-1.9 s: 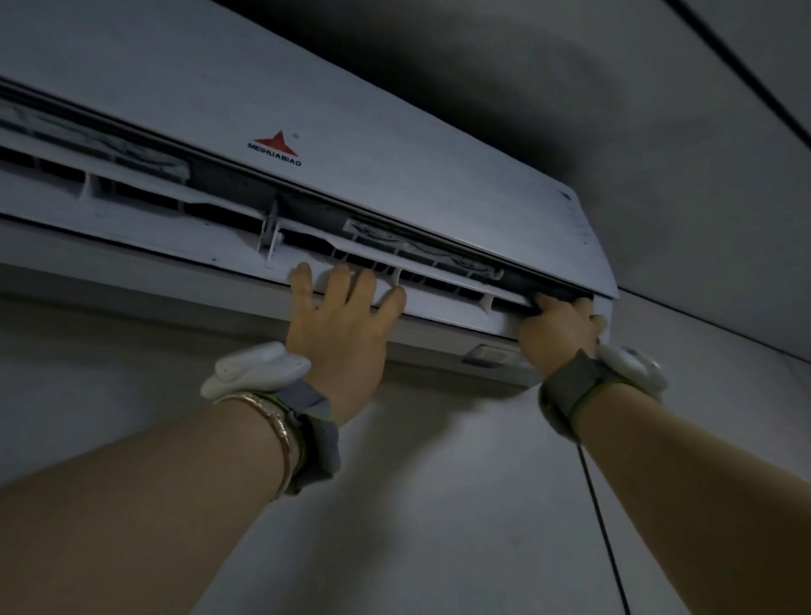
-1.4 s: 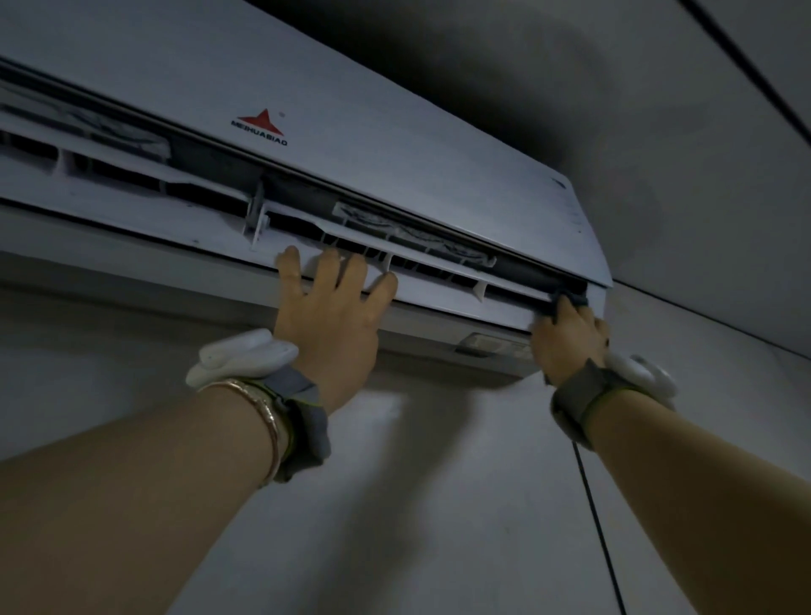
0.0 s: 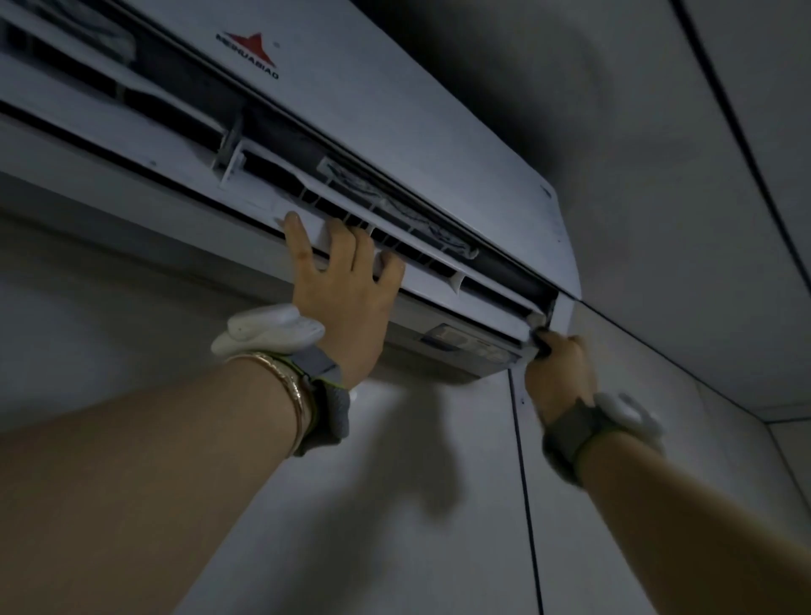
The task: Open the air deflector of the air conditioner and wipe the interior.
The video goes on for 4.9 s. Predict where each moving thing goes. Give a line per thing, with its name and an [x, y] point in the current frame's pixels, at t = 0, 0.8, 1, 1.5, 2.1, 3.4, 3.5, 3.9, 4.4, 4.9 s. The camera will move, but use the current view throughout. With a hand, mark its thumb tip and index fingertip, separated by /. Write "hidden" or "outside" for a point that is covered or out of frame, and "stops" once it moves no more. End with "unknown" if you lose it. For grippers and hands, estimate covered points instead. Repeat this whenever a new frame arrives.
dark blue cloth: [541, 342] [533, 310] [467, 310] [414, 294] [297, 232] [246, 206] [252, 204] [229, 205] [251, 212] [224, 138]
white air conditioner deflector flap: [223, 180] [225, 184] [223, 184] [214, 180] [210, 163] [181, 142] [183, 136] [172, 144] [179, 143] [167, 134]
left hand: [364, 307]/[371, 263] [355, 305]/[367, 265] [351, 302]/[362, 264] [368, 292]/[386, 235] [77, 258]/[129, 178] outside outside outside outside outside
right hand: [546, 354]/[538, 331] [535, 334]/[528, 301] [467, 343]/[461, 296] [396, 327]/[392, 267] [246, 256]/[249, 171] [171, 183]/[192, 164] [181, 190]/[189, 168] [176, 214]/[139, 200] [165, 149]/[171, 182] [173, 94]/[190, 75]

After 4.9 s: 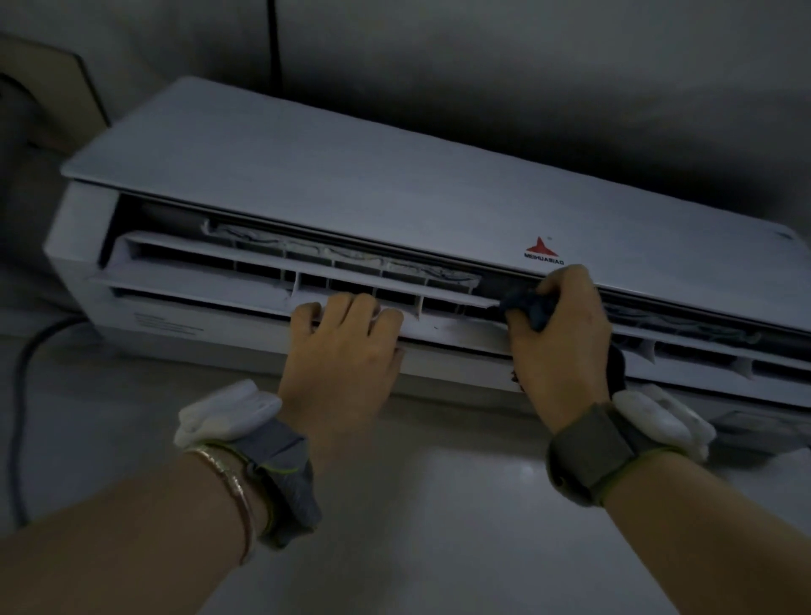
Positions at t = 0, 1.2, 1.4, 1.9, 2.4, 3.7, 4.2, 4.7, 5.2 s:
dark blue cloth: [558, 323] [351, 323] [359, 314] [355, 326] [233, 297] [316, 319] [198, 282] [202, 275] [316, 298]
white air conditioner deflector flap: [535, 337] [517, 336] [503, 336] [483, 341] [496, 338] [454, 334] [444, 333] [456, 332] [490, 331]
left hand: [385, 353]/[374, 334] [242, 307]/[228, 301] [204, 302]/[195, 293] [139, 306]/[122, 286] [123, 303]/[114, 295] [143, 284]/[101, 275] [95, 290]/[91, 275] [105, 284]/[89, 270] [131, 277]/[116, 251]
right hand: [511, 302]/[529, 290] [310, 351]/[294, 317] [313, 329]/[299, 319] [307, 329]/[294, 314] [177, 316]/[159, 305] [228, 322]/[260, 315] [79, 298]/[100, 281] [110, 290]/[121, 256] [241, 289]/[251, 277]

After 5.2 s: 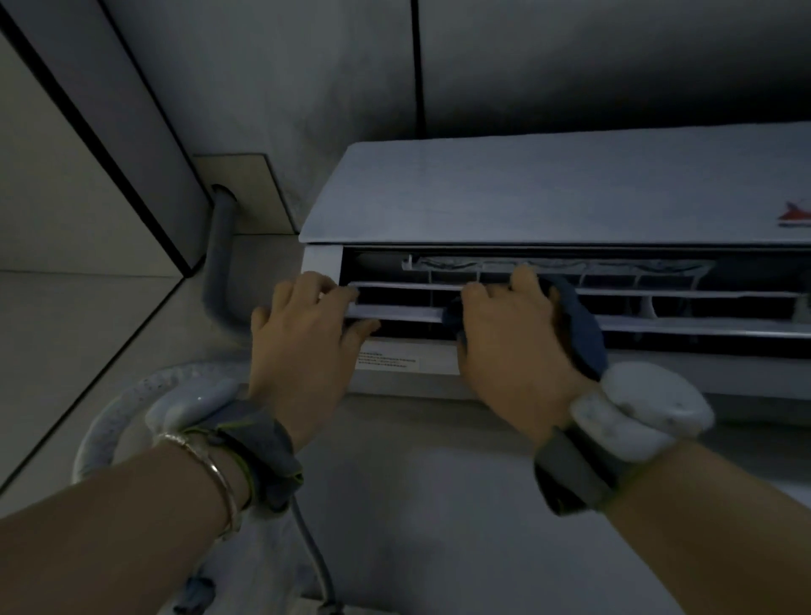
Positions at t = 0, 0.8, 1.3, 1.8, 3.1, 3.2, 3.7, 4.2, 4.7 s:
dark blue cloth: [539, 317] [456, 304] outside outside outside outside outside outside outside
white air conditioner deflector flap: [801, 322] [809, 329] outside outside outside outside outside stops
left hand: [365, 322]/[349, 301] [349, 325]/[337, 319] [475, 342]/[462, 315] [606, 350]/[617, 334] [647, 302]/[627, 310] [653, 291]/[631, 298] [635, 262]/[613, 200] [669, 261]/[609, 201] [671, 268]/[616, 211]
right hand: [463, 318]/[465, 306] [393, 314]/[404, 292] [769, 382]/[775, 320] [798, 399]/[751, 346] outside outside outside outside outside

